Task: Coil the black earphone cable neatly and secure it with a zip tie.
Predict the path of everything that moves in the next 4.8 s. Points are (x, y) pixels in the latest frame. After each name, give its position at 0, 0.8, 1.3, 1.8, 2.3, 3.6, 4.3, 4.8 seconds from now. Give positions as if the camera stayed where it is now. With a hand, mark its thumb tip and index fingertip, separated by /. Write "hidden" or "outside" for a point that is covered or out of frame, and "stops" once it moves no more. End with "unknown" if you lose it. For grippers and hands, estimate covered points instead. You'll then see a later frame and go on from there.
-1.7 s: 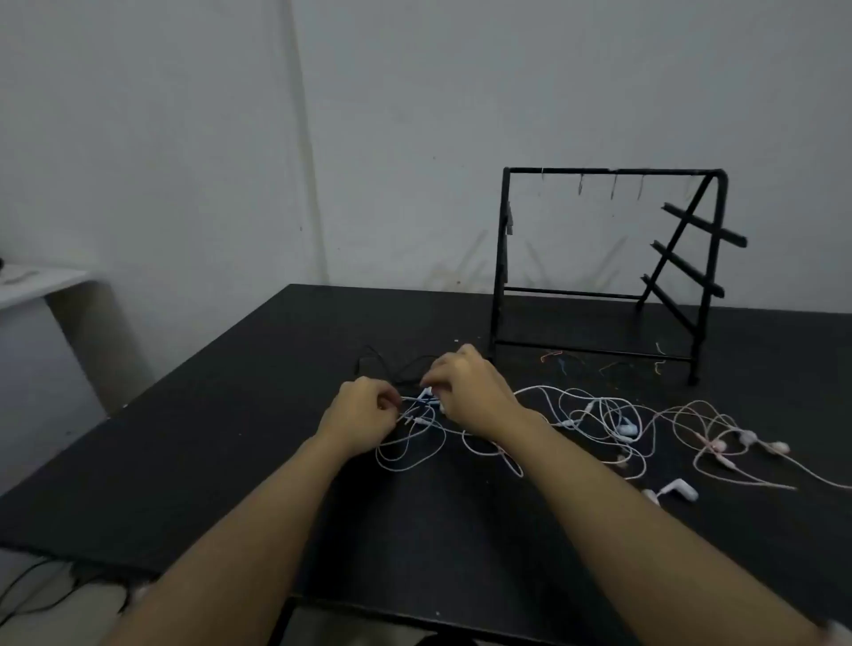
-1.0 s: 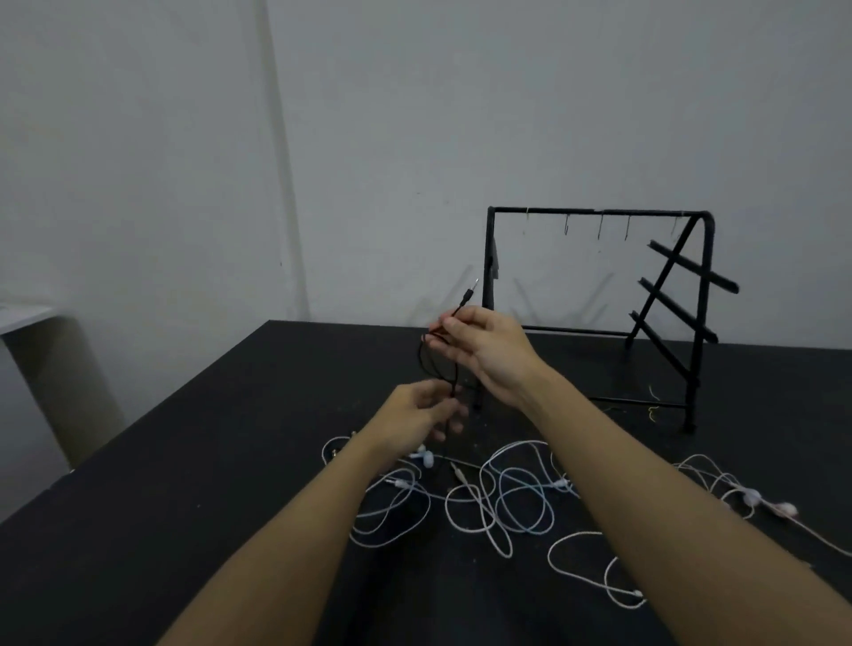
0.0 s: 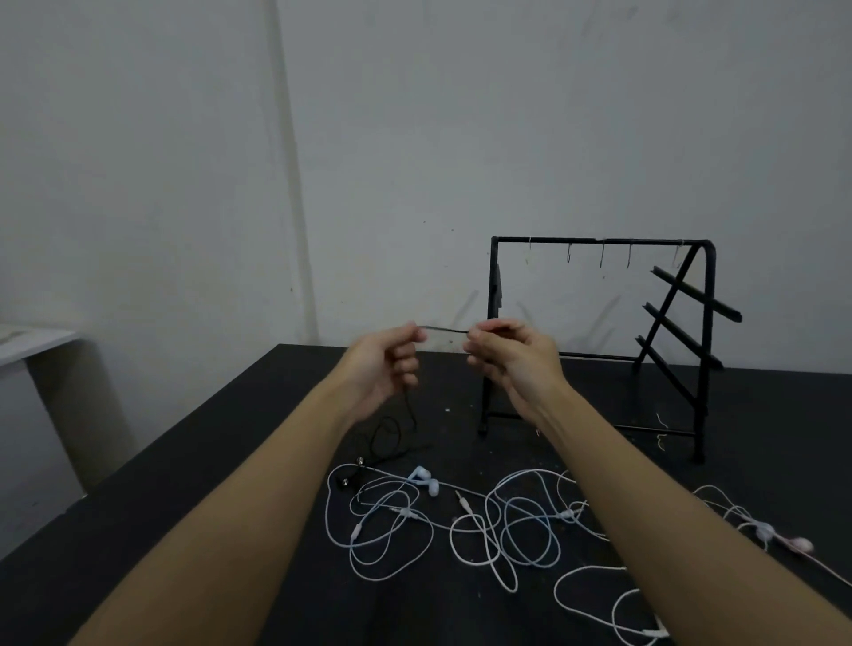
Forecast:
black earphones: (402, 393) (413, 392) (462, 387) (506, 366) (542, 355) (547, 345) (591, 348) (543, 377)
left hand: (411, 321)/(427, 341) (442, 321)/(447, 332) (475, 310)/(483, 321) (518, 334)/(534, 348) (522, 382)/(538, 401) (513, 361)/(528, 362) (529, 457)/(534, 464) (509, 323)/(511, 329)
right hand: (470, 333)/(477, 328) (507, 334)/(496, 328) (512, 307)/(478, 336) (566, 289)/(541, 310) (618, 264)/(576, 261) (571, 292)/(536, 288) (604, 289)/(594, 273) (530, 357)/(503, 369)

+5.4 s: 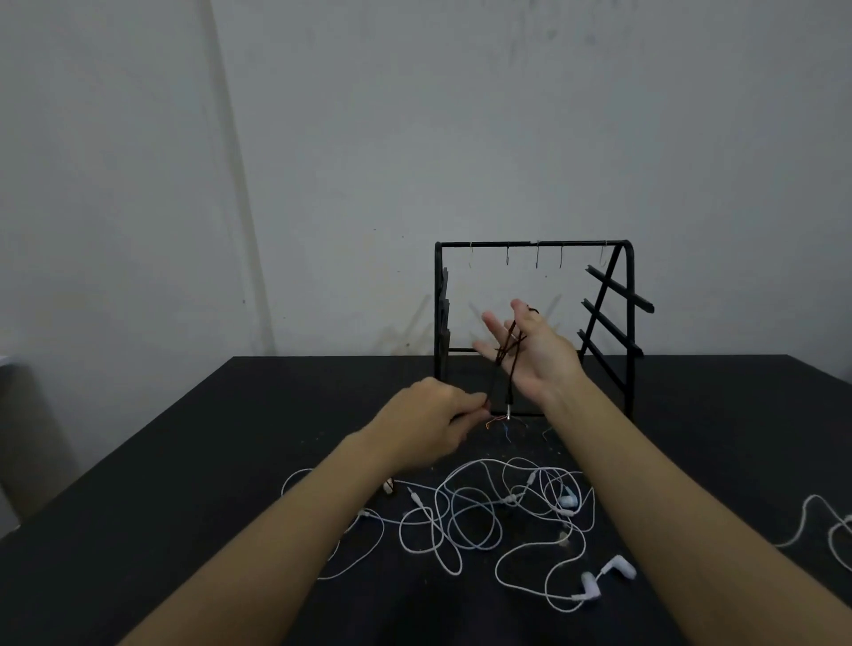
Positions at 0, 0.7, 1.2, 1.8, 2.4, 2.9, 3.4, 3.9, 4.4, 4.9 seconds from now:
black earphones: (509, 352) (468, 377) (510, 333) (501, 380) (494, 351) (506, 343) (492, 377) (499, 416) (481, 394) (479, 405)
left hand: (490, 407)/(488, 409) (443, 344)/(444, 341) (460, 341)/(469, 347) (463, 374)/(461, 383) (450, 337)/(456, 339) (489, 392)/(505, 392) (469, 365)/(469, 348) (490, 378)/(500, 374) (463, 373)/(471, 372) (462, 377)/(472, 374)
right hand: (509, 306)/(504, 303) (461, 365)/(438, 374) (521, 307)/(515, 315) (497, 348)/(484, 362) (485, 315)/(470, 324) (510, 303)/(495, 303) (474, 369)/(466, 387) (488, 384)/(482, 396) (476, 380)/(474, 380) (469, 384)/(471, 349)

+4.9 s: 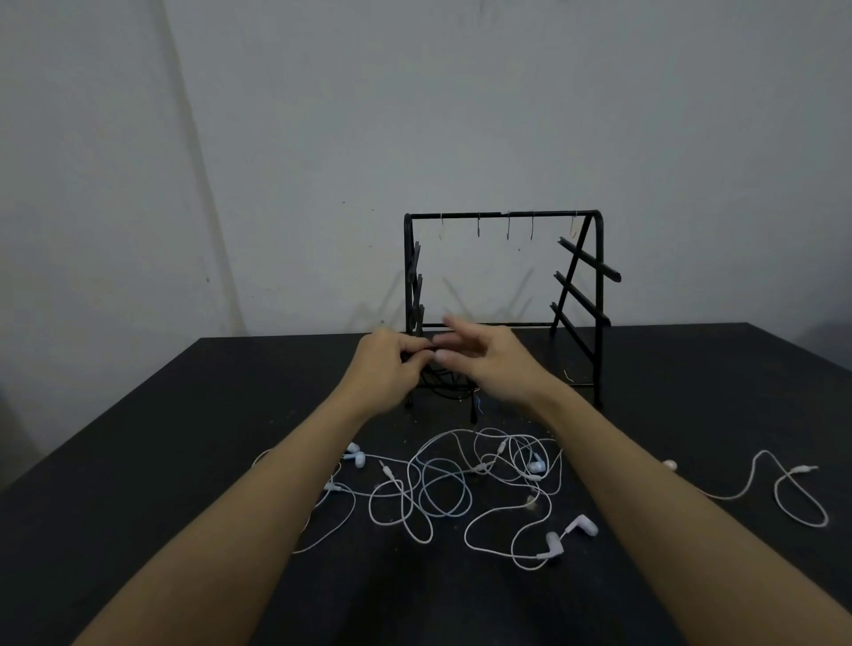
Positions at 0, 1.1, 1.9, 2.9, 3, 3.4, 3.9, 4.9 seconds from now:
black earphones: (447, 377) (447, 362) (446, 369) (424, 391) (424, 389) (433, 400) (442, 406) (473, 383)
orange twist tie: (465, 392) (465, 392) (465, 392) (458, 396) (450, 396) (442, 410) (451, 407) (478, 364)
left hand: (430, 348)/(440, 346) (422, 345)/(436, 340) (439, 365)/(444, 383) (414, 398)/(429, 411) (414, 397)/(430, 410) (425, 401)/(439, 418) (450, 408)/(458, 412) (464, 382)/(473, 383)
right hand: (437, 356)/(439, 321) (450, 368)/(447, 372) (455, 366)/(440, 364) (460, 390)/(457, 393) (454, 389)/(452, 395) (447, 409)/(444, 407) (455, 401)/(443, 381) (493, 356)/(484, 336)

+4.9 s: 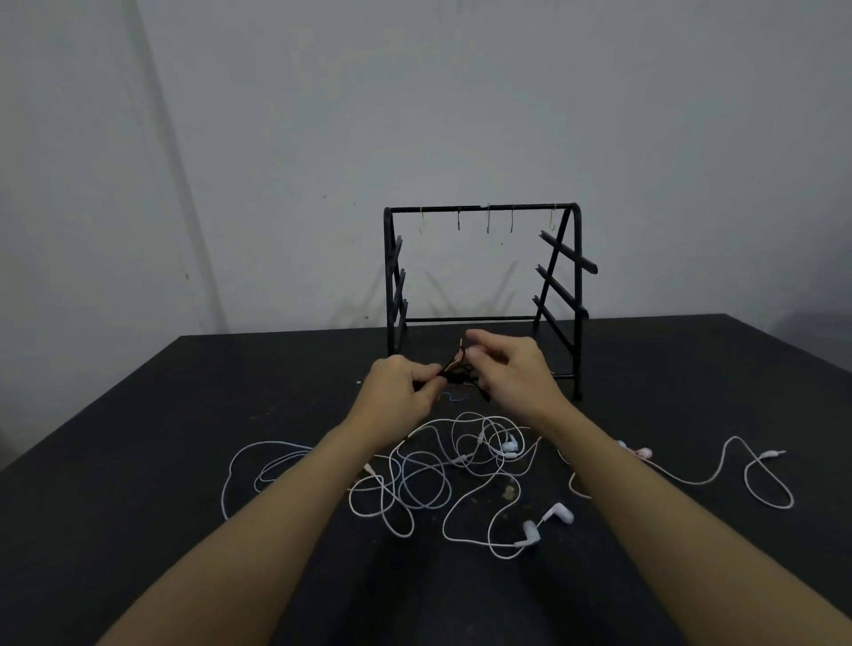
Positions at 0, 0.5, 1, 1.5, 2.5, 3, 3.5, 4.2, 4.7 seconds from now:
black earphones: (451, 376) (435, 370) (425, 376) (435, 367) (443, 344) (445, 328) (453, 327) (445, 334) (446, 334)
orange twist tie: (457, 357) (447, 349) (442, 343) (447, 339) (452, 301) (450, 312) (449, 303) (451, 326) (448, 333)
left hand: (442, 374)/(451, 375) (431, 367)/(445, 369) (431, 366)/(448, 367) (443, 363)/(455, 369) (461, 317)/(481, 300) (447, 316)/(453, 317) (448, 314)/(454, 342) (456, 316)/(463, 348) (459, 333)/(463, 329)
right hand: (471, 348)/(463, 329) (445, 353)/(449, 369) (458, 377)/(429, 358) (433, 361)/(435, 345) (456, 305)/(450, 298) (455, 323)/(448, 313) (458, 321)/(446, 306) (461, 317)/(446, 310) (454, 321)/(444, 326)

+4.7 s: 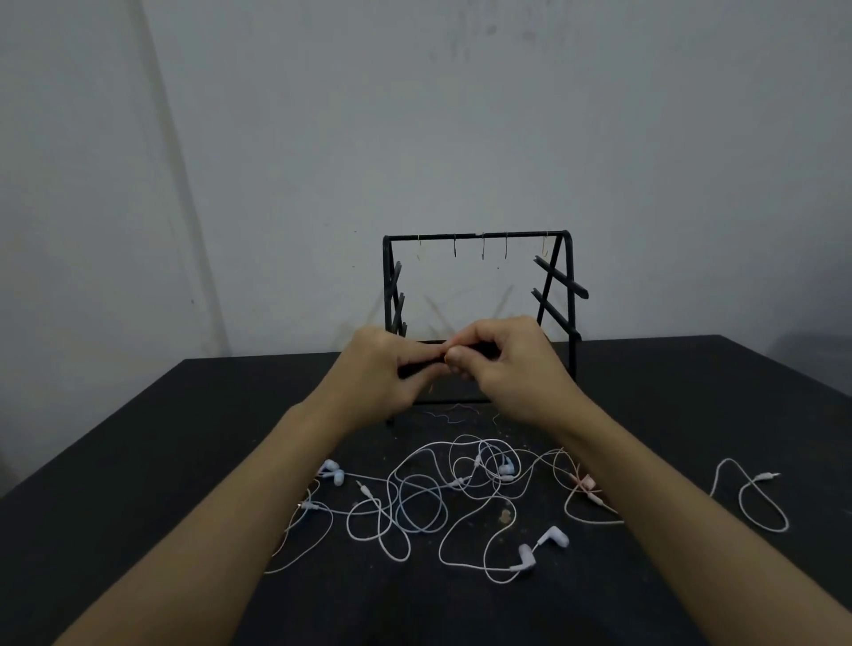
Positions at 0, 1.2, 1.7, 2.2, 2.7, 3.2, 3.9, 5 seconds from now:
black earphones: (439, 360) (442, 354) (439, 357) (441, 344) (438, 349) (459, 324) (535, 278) (540, 279)
orange twist tie: (441, 360) (427, 358) (423, 388) (432, 369) (441, 351) (468, 326) (535, 280) (546, 278)
left hand: (451, 359)/(456, 355) (439, 358)/(453, 358) (435, 352)/(445, 339) (437, 341)/(446, 331) (441, 309)/(443, 304) (449, 297)/(466, 301) (533, 259)/(531, 256) (528, 271)/(531, 270)
right hand: (447, 348)/(437, 353) (448, 339)/(444, 343) (457, 350)/(452, 332) (440, 345)/(432, 335) (441, 317)/(431, 312) (468, 302)/(459, 299) (567, 225)/(560, 213) (551, 233)/(540, 227)

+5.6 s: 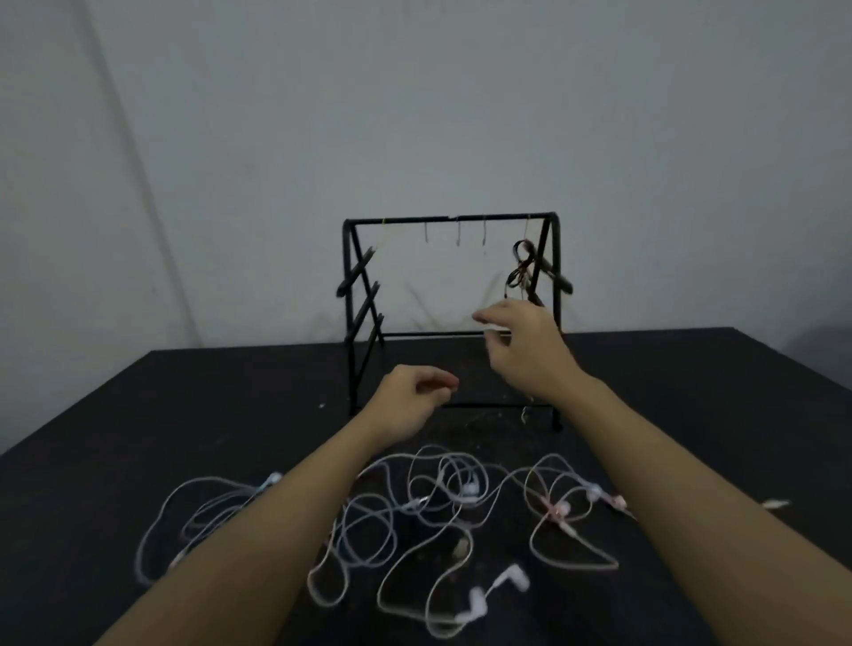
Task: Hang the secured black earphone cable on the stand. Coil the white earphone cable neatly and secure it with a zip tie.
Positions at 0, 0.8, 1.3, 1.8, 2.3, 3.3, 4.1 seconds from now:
white earphones: (426, 530) (408, 523) (367, 485) (406, 481) (411, 481) (414, 477) (418, 477)
left hand: (446, 390)/(457, 382) (263, 528)/(282, 507) (325, 458)/(336, 448) (376, 404)/(384, 389) (398, 331)/(403, 318) (407, 391)/(419, 413) (367, 341)/(404, 362)
right hand: (490, 333)/(475, 316) (297, 513)/(318, 503) (343, 422)/(339, 424) (401, 385)/(411, 380) (379, 389)/(370, 363) (428, 349)/(422, 351) (405, 362)/(394, 357)

